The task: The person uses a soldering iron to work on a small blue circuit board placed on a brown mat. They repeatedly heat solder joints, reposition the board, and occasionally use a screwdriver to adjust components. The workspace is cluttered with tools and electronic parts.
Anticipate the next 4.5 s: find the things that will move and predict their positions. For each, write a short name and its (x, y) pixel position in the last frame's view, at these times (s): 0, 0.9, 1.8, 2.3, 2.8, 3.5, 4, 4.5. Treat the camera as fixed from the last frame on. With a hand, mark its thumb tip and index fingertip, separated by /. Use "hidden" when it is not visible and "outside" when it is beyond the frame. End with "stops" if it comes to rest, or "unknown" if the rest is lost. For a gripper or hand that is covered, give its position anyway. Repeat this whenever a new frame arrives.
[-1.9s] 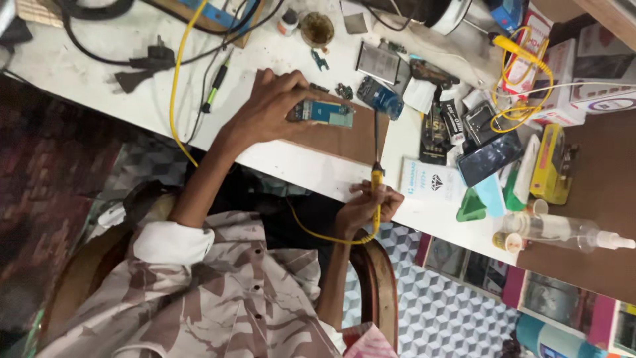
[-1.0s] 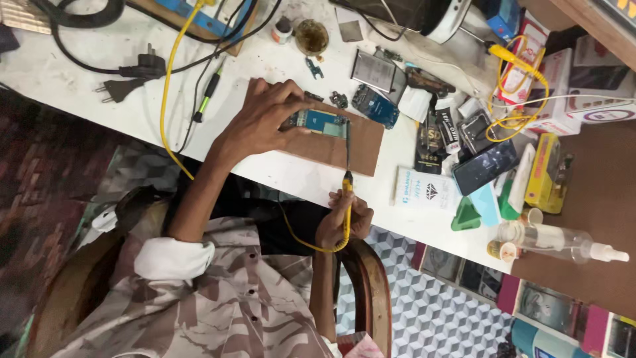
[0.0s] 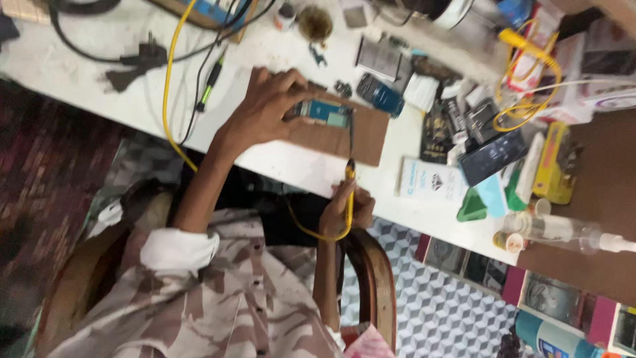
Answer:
yellow soldering iron: (351, 172) (352, 170) (367, 159) (381, 162) (379, 165) (375, 165) (363, 164) (337, 166)
small blue circuit board: (322, 112) (325, 112) (325, 107) (327, 108) (336, 114) stops
left hand: (311, 128)/(319, 97) (311, 127)/(317, 95) (301, 115)/(329, 97) (299, 121)/(338, 102) (336, 119)/(350, 103) (329, 125)/(346, 105) (332, 125)/(341, 105) (329, 122)/(342, 90)
right hand: (355, 180)/(354, 189) (358, 179)/(351, 194) (376, 163)/(372, 183) (394, 166)/(391, 183) (390, 168)/(386, 184) (384, 169)/(380, 188) (368, 165)/(367, 190) (333, 175)/(333, 189)

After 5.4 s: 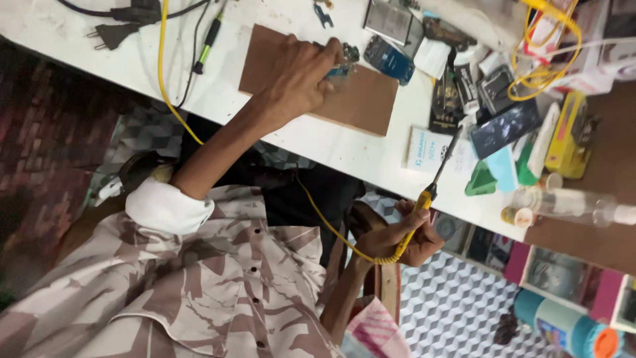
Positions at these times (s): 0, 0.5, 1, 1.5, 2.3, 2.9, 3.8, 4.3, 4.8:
yellow soldering iron: (425, 198) (450, 210) (428, 190) (410, 58) (371, 37) (373, 32) (395, 50) (454, 137) (424, 103)
small blue circuit board: (334, 72) (334, 65) (327, 88) (326, 88) (326, 94) (330, 89) (325, 93) (330, 88) (333, 92)
left hand: (327, 87)/(334, 51) (337, 77)/(342, 43) (326, 98)/(334, 59) (327, 107)/(321, 74) (328, 107)/(324, 66) (329, 110)/(326, 71) (320, 108)/(321, 69) (317, 108)/(322, 78) (320, 108)/(323, 77)
right hand: (429, 215)/(414, 220) (456, 228)/(431, 219) (433, 213)/(418, 210) (415, 82)/(415, 78) (374, 55)/(376, 46) (371, 47)/(375, 33) (391, 65)/(390, 54) (456, 152)/(448, 147) (422, 130)/(428, 114)

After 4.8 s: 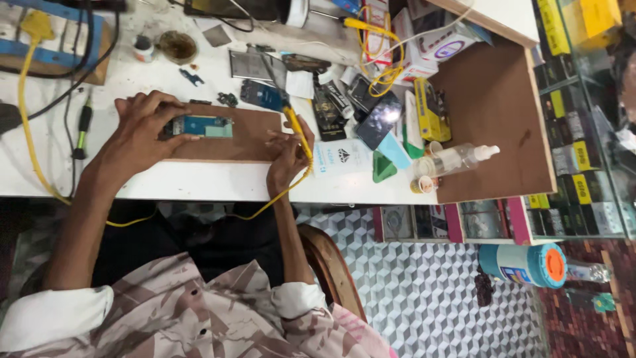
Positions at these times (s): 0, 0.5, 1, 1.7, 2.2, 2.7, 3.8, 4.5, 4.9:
yellow soldering iron: (290, 113) (311, 155) (280, 169) (258, 169) (252, 169) (249, 167) (235, 162) stops
small blue circuit board: (203, 126) (191, 126) (193, 129) (190, 129) stops
right hand: (297, 136)/(299, 121) (334, 169)/(318, 158) (296, 179)/(290, 169) (267, 176)/(267, 167) (261, 177)/(262, 167) (257, 175)/(258, 165) (247, 170)/(243, 159) stops

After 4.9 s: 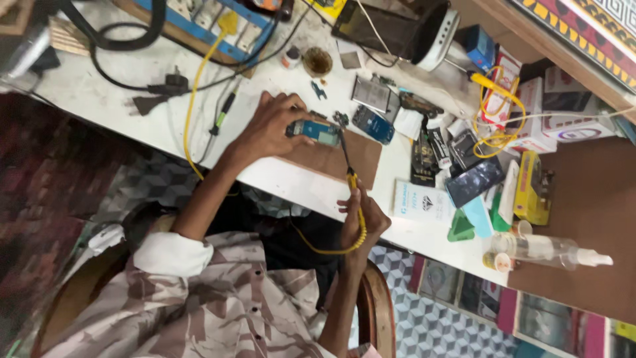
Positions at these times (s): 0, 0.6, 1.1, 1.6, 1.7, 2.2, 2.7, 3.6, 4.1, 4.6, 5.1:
yellow soldering iron: (353, 181) (387, 199) (396, 208) (431, 176) (439, 173) (440, 197) (435, 211) (412, 208) (403, 215) (401, 208) (395, 206)
small blue circuit board: (315, 131) (315, 132) (321, 126) (390, 157) (411, 172) (416, 194) (407, 215) (390, 211) (375, 213) (370, 210) (365, 211)
left hand: (312, 145)/(311, 122) (308, 146)/(308, 120) (312, 133)/(319, 117) (376, 174)/(372, 152) (395, 185)/(391, 161) (401, 211)/(395, 193) (422, 198)/(425, 183) (406, 198)/(403, 193) (389, 200)/(389, 194) (369, 199)/(387, 184) (370, 189)/(374, 187)
right hand: (358, 188)/(358, 176) (392, 217)/(396, 204) (399, 226)/(403, 215) (431, 212)/(442, 187) (444, 201)/(450, 174) (420, 202)/(432, 190) (409, 222)/(418, 222) (379, 222)/(389, 215) (382, 219)/(388, 218) (379, 215)/(387, 214) (374, 213)/(380, 213)

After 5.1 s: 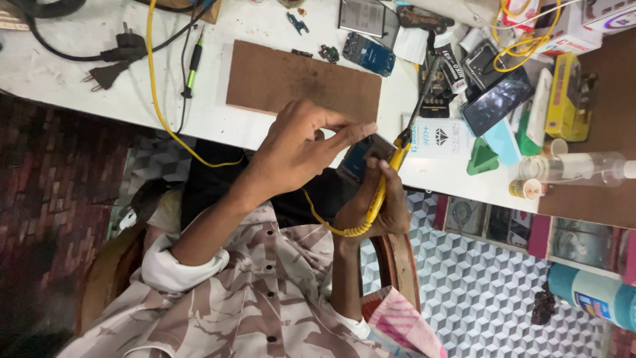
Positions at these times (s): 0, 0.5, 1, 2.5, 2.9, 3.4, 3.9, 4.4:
yellow soldering iron: (401, 148) (393, 131) (444, 160) (381, 74) (379, 39) (355, 10) (366, 4) outside
small blue circuit board: (365, 159) (360, 139) (288, 77) (308, 101) stops
brown rectangular mat: (303, 86) (303, 86) (303, 86) (303, 93) (307, 100) stops
left hand: (365, 132)/(372, 129) (341, 156)/(337, 151) (268, 90)/(272, 55) (303, 118)/(296, 79) (305, 113)/(299, 66) (300, 114)/(299, 75) (299, 115)/(299, 85) (300, 118)/(301, 93)
right hand: (378, 160)/(384, 159) (377, 156)/(387, 145) (473, 199)/(497, 173) (399, 91)/(420, 90) (388, 56)/(390, 58) (358, 26)/(363, 26) (371, 28)/(377, 20) (360, 15)/(359, 10)

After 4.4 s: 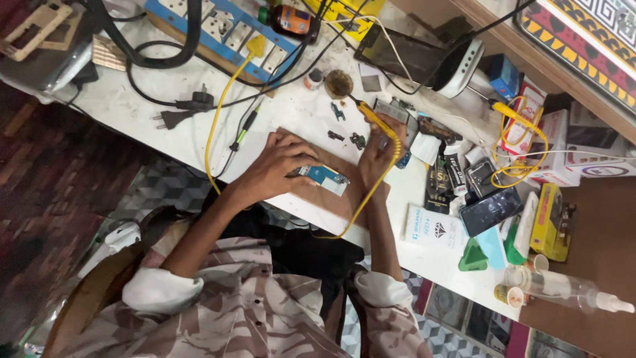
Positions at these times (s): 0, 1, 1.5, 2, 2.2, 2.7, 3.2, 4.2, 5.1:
yellow soldering iron: (366, 110) (356, 115) (361, 113) (353, 116) (360, 116) (419, 234) (373, 231) (341, 229) (335, 222)
left hand: (312, 190)/(318, 171) (311, 189)/(317, 166) (309, 186)/(315, 162) (309, 186)/(315, 164) (308, 187)/(312, 165) (313, 182)/(319, 155) (325, 187)/(326, 156) stops
right hand: (378, 125)/(378, 121) (366, 133)/(361, 127) (369, 133)/(363, 128) (365, 133)/(357, 128) (369, 132)/(367, 125) (440, 255)/(419, 250) (379, 246)/(375, 243) (341, 238)/(345, 242) (335, 228)/(332, 237)

